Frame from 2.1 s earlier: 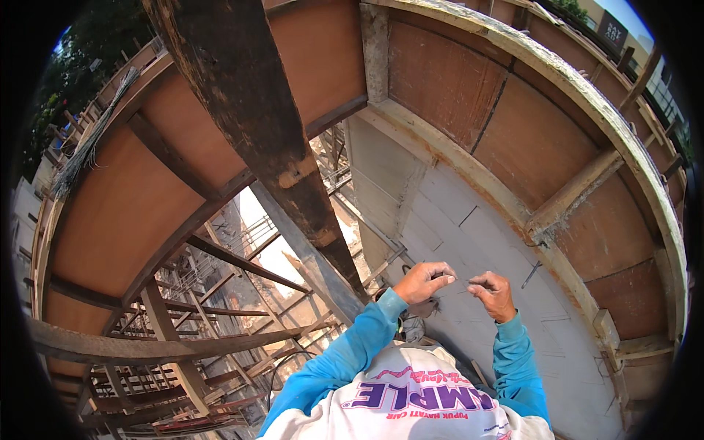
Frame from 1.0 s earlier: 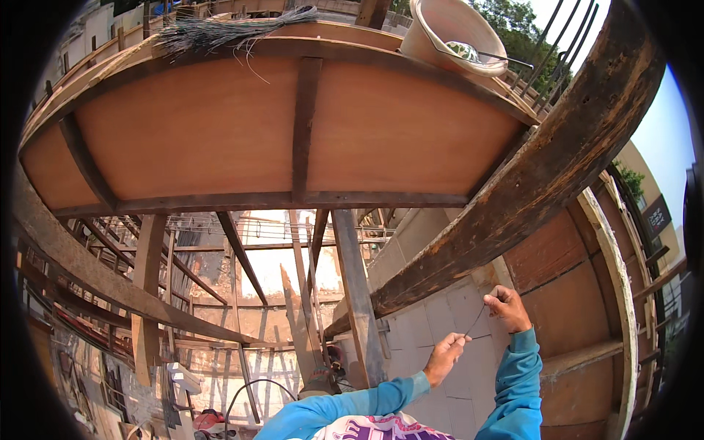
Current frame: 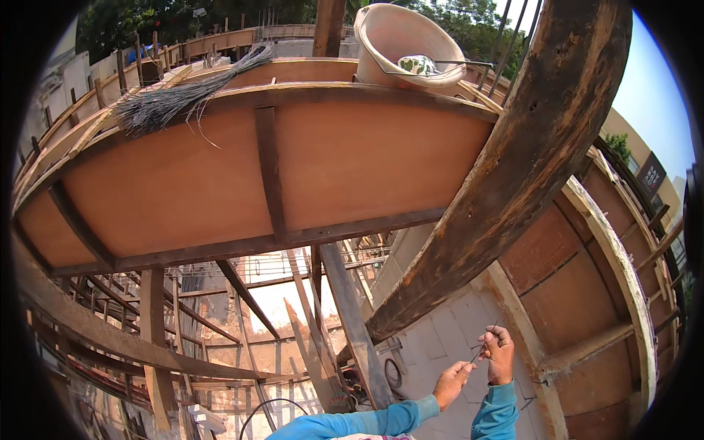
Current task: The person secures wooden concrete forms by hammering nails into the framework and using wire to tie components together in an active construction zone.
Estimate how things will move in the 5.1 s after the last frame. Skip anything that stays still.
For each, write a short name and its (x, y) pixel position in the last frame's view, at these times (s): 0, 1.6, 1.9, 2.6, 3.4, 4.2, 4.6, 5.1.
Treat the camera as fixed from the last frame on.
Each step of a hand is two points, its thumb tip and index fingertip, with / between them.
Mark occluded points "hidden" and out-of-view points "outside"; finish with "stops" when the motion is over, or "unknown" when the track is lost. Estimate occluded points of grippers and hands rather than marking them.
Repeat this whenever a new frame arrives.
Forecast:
length of twisted tie wire: (476, 355) (463, 349) (462, 348) (462, 354) (436, 371) (436, 424) outside (564, 438)
left hand: (470, 365)/(476, 366) (459, 358)/(457, 365) (459, 357)/(455, 358) (452, 366)/(453, 361) (437, 375)/(429, 379) (436, 426)/(428, 425) outside outside/(563, 437)

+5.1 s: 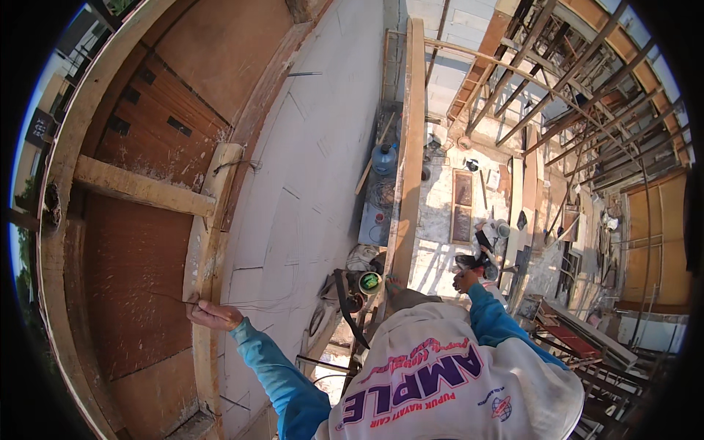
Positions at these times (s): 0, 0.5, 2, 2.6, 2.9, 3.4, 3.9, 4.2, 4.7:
length of twisted tie wire: (200, 306) (197, 309) (355, 81) (331, 36) (323, 38) (393, 30) (391, 17) outside outside
left hand: (200, 303)/(201, 297) (198, 307)/(197, 300) (358, 80)/(360, 85) (333, 32)/(332, 39) (327, 36)/(325, 41) (394, 28)/(394, 32) (394, 1)/(393, 6) outside outside
right hand: (453, 278)/(452, 281) (464, 266)/(464, 269) (481, 206)/(483, 212) (479, 117)/(479, 119) (472, 126)/(474, 130) (472, 67)/(472, 69) (436, 31)/(434, 35) (415, 7)/(413, 10) outside

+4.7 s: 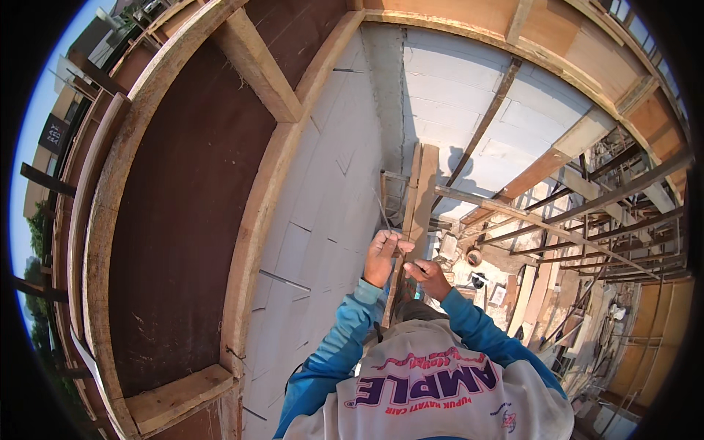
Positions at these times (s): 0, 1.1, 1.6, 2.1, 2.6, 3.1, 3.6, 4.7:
length of twisted tie wire: (397, 244) (392, 141) (369, 123) (363, 97) (366, 75) (364, 72) (346, 72) (368, 76)
left hand: (392, 235)/(400, 240) (354, 117)/(364, 124) (328, 109)/(334, 109) (324, 84)/(327, 83) (331, 61)/(335, 60) (330, 62)/(335, 61) (368, 89)/(375, 90) (373, 79)/(382, 79)
right hand: (407, 267)/(413, 276) (422, 155)/(418, 154) (395, 128)/(393, 130) (388, 100)/(384, 101) (386, 80)/(382, 79) (385, 74)/(381, 75) (355, 70)/(354, 74) (350, 66)/(353, 69)

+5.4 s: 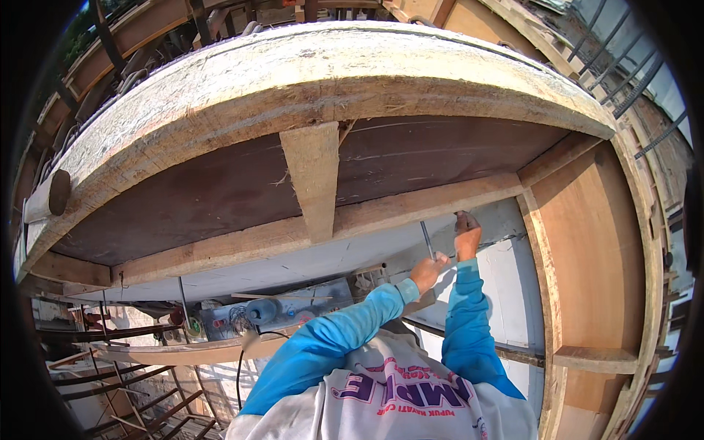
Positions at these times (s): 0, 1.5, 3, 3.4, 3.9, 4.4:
length of twisted tie wire: (452, 251) (444, 238) (449, 241) (449, 235) (459, 232) (469, 240)
left hand: (442, 257)/(444, 261) (443, 246)/(447, 254) (445, 196)/(450, 202) (438, 258)/(436, 255) (448, 248)/(464, 238) (463, 237)/(468, 236)
right hand: (458, 213)/(453, 214) (446, 202)/(446, 204) (459, 250)/(450, 251) (457, 241)/(448, 245) (461, 246)/(453, 250) (485, 245)/(473, 246)

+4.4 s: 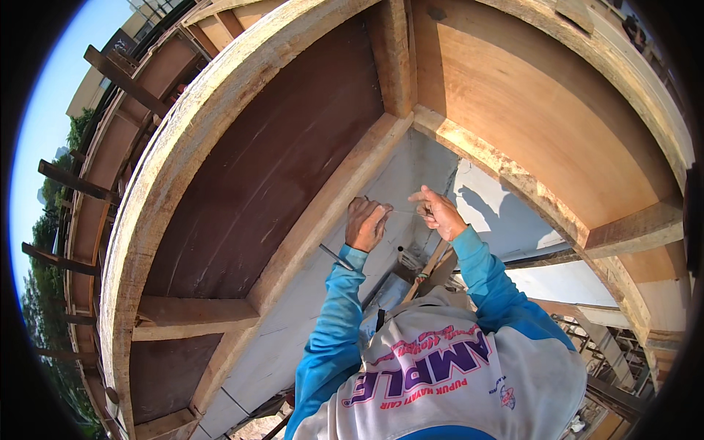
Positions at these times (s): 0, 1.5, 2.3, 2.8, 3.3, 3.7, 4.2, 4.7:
right hand: (420, 198)/(411, 207) (398, 206)/(399, 205) (408, 210)/(411, 207) (416, 208)/(419, 208) (406, 205)/(409, 204) (406, 209)/(408, 205) (412, 226)/(416, 225) (405, 200)/(406, 209)

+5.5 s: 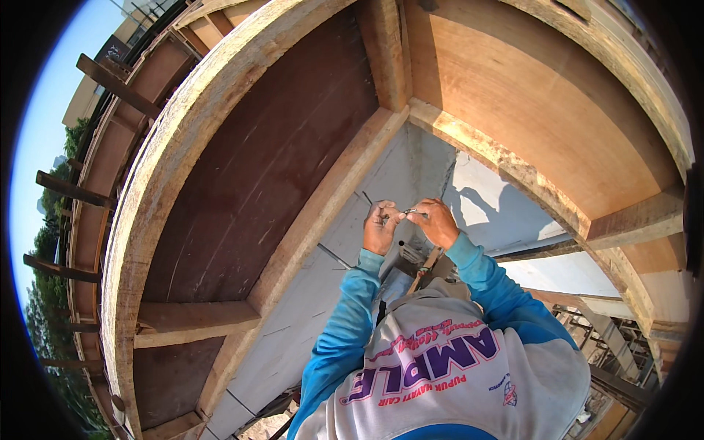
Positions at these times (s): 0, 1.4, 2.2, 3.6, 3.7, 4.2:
left hand: (399, 213)/(393, 208) (400, 213)/(401, 209) (394, 227)/(403, 202) (385, 211)/(382, 206) stops
right hand: (408, 216)/(412, 210) (426, 202)/(420, 208) (398, 216)/(397, 232) (414, 194)/(423, 211) (415, 194)/(427, 210) (407, 202)/(411, 223)

